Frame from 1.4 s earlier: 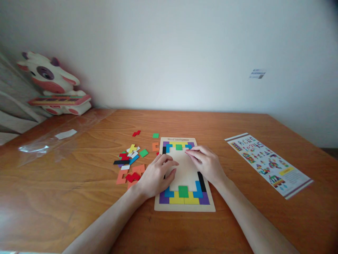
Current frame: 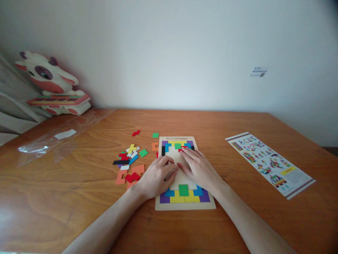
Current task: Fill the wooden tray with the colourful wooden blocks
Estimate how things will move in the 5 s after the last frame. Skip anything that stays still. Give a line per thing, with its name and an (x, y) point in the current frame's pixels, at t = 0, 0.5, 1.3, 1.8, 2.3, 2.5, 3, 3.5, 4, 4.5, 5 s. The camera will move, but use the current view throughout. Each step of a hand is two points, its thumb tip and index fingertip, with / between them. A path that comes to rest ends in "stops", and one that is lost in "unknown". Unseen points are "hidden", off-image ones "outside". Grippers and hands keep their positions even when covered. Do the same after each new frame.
red Z-shaped block: (157, 155) (157, 155) (157, 155) (157, 155) (157, 156) (157, 157) (156, 157) (159, 156) (163, 156) (169, 159) (175, 160)
left hand: (174, 173)/(178, 171) (174, 173)/(178, 172) (173, 173)/(178, 171) (150, 152)/(153, 147) (156, 157)/(160, 155) (155, 158)/(159, 156) (155, 157)/(156, 156) (149, 153)/(152, 153) (160, 158)/(165, 155) (169, 161)/(173, 156) (177, 163)/(177, 162)
right hand: (180, 162)/(178, 154) (178, 162)/(175, 152) (191, 168)/(181, 161) (192, 165)/(181, 160) (200, 162)/(185, 152) (201, 161)/(187, 151) (201, 161)/(188, 151) (201, 161)/(188, 151) (196, 163)/(185, 153) (191, 159)/(185, 155) (180, 167)/(178, 163)

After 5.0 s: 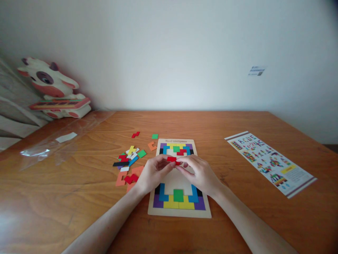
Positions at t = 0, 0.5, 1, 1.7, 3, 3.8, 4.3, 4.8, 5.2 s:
red Z-shaped block: (173, 161) (174, 164) (176, 166) (174, 173) (170, 189) stops
black bar block: (121, 164) (121, 164) (121, 164) (121, 164) (121, 164) (125, 157) (129, 153) (141, 156) (141, 159)
left hand: (176, 164)/(176, 162) (172, 166)/(175, 164) (174, 168)/(173, 161) (169, 164)/(169, 167) (169, 219)/(164, 187) (131, 157)/(125, 157) (136, 145)/(137, 152) (147, 153)/(146, 154) (132, 156)/(121, 154)
right hand: (179, 167)/(177, 164) (182, 166)/(176, 166) (181, 166)/(177, 162) (178, 171)/(177, 169) (171, 182)/(173, 186) (178, 168)/(178, 172) (180, 165)/(179, 168) (177, 171)/(174, 172) (178, 172)/(176, 173)

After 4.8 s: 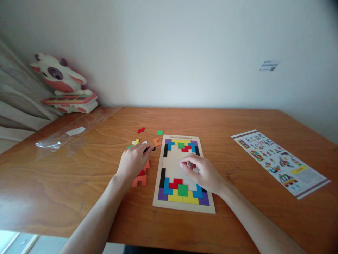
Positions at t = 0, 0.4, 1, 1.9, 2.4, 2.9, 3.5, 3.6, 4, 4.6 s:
red Z-shaped block: (131, 152) (131, 152) (133, 151) (157, 147) (181, 166) (186, 170) (190, 179) (190, 180) (190, 184) (190, 185)
left hand: (152, 148)/(151, 149) (137, 150)/(127, 148) (140, 150)/(136, 143) (155, 151)/(158, 146) (176, 170)/(180, 169) (179, 174)/(182, 170) (181, 217)/(182, 188) stops
right hand: (182, 166)/(179, 167) (183, 167)/(180, 168) (184, 166)/(180, 166) (183, 164)/(180, 159) (182, 168)/(179, 167) (186, 170)/(184, 166) (187, 177)/(190, 178) (186, 178)/(189, 179) (187, 183)/(189, 183) (188, 182)/(190, 184)

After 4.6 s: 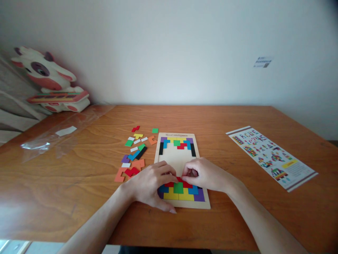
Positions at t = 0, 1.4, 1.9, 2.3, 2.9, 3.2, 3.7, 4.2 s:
red Z-shaped block: (132, 171) (137, 165) (136, 164) (136, 162) (169, 145) (167, 145) (172, 150) (172, 148)
left hand: (175, 216)/(180, 185) (139, 166)/(133, 166) (139, 165)/(135, 162) (140, 165)/(137, 163) (171, 148)/(174, 150) (170, 146)/(171, 145) (169, 149)/(173, 150) (172, 150)/(174, 147)
right hand: (183, 179)/(186, 181) (183, 164)/(181, 166) (183, 164)/(180, 167) (182, 165)/(181, 167) (187, 157)/(185, 159) stops

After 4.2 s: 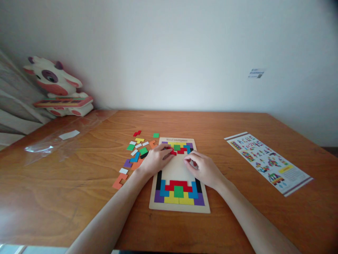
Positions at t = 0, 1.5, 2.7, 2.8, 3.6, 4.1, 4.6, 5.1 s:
orange notched block: (136, 166) (136, 166) (136, 166) (136, 166) (137, 168) (137, 169) (161, 149) (166, 149)
left hand: (173, 154)/(174, 152) (165, 154)/(170, 145) (144, 144)/(144, 142) (145, 144)/(141, 144) (140, 171)/(137, 165) (142, 163)/(139, 162) (161, 151)/(161, 149) (166, 155)/(168, 151)
right hand: (187, 162)/(185, 164) (189, 157)/(182, 147) (192, 153)/(192, 144) stops

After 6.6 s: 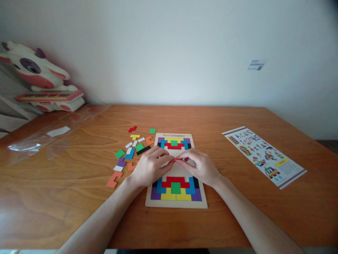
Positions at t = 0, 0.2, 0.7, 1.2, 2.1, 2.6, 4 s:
orange notched block: (177, 160) (165, 145) (161, 137) (153, 136) (165, 145) (178, 159) (173, 156)
left hand: (173, 161)/(174, 160) (164, 148)/(164, 146) (159, 144)/(158, 139) (152, 137)/(150, 133) (165, 145)/(163, 145) (178, 160)/(179, 159) (174, 164)/(179, 151)
right hand: (179, 162)/(176, 161) (184, 155)/(181, 153) (188, 152)/(185, 151) (193, 147)/(190, 145) (192, 148)/(190, 141) (182, 157)/(178, 151) (181, 158)/(176, 152)

